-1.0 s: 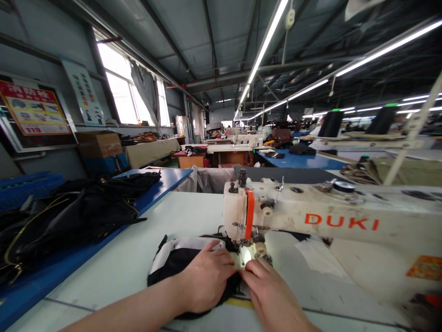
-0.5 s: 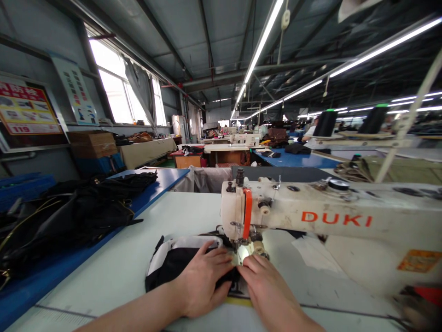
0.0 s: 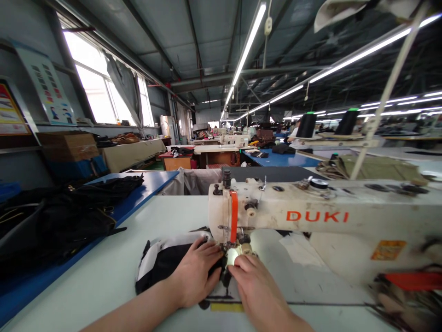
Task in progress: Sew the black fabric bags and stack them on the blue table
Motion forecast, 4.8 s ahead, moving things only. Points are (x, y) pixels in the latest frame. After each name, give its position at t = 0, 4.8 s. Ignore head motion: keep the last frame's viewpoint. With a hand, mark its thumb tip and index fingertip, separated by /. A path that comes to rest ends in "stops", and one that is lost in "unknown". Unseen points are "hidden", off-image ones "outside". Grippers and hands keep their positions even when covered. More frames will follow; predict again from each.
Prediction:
black fabric bag: (178, 263) outside
left hand: (221, 270)/(229, 259) outside
right hand: (238, 278)/(230, 282) outside

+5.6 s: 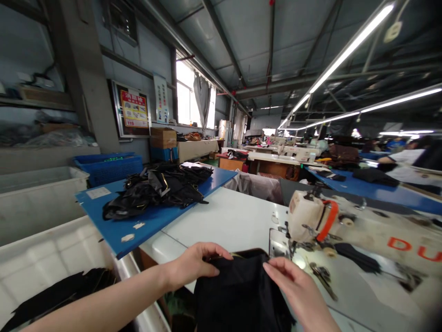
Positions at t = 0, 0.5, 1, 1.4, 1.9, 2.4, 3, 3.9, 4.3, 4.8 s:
black fabric bag: (236, 295) (235, 295) (253, 297) (234, 226) (231, 232) (242, 233) (242, 231) (243, 230) (246, 231) (256, 234)
white fabric label: hidden hidden hidden hidden hidden (381, 289) (391, 291) (279, 266) (283, 266) (295, 267)
left hand: (220, 276)/(231, 260) (247, 287)/(251, 238) (249, 276)/(260, 256) (240, 207)/(247, 200) (261, 257)/(259, 263) (269, 258)/(271, 262) (270, 255)/(274, 259) (273, 254)/(275, 258) (274, 254)/(278, 257) (288, 271)/(286, 272)
right hand: (265, 263)/(267, 269) (259, 262)/(259, 271) (269, 262)/(264, 269) (259, 277)/(254, 247) (362, 296)/(346, 286) (403, 311)/(388, 308) (418, 296)/(408, 292) (296, 278)/(281, 271) (303, 282)/(289, 280) (305, 283)/(294, 285)

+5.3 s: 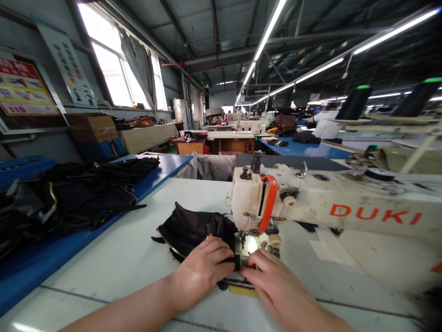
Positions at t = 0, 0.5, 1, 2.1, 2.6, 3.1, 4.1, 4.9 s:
black fabric bag: (198, 236) (199, 238) (198, 239) (201, 237) (204, 229) (203, 228) (202, 226) outside
white fabric label: (242, 262) (243, 261) (243, 262) (244, 251) (247, 244) (248, 244) (247, 247) (218, 302)
left hand: (234, 272)/(235, 271) (234, 277)/(237, 274) (234, 275)/(237, 273) (235, 267)/(238, 264) (238, 259)/(241, 256) (238, 257)/(242, 256) (238, 247)/(242, 250) (128, 304)/(151, 269)
right hand: (255, 278)/(239, 281) (256, 277)/(245, 285) (256, 280)/(241, 283) (254, 265)/(244, 270) (256, 260)/(247, 263) (257, 262)/(247, 264) (262, 260)/(249, 258) (224, 285)/(223, 288)

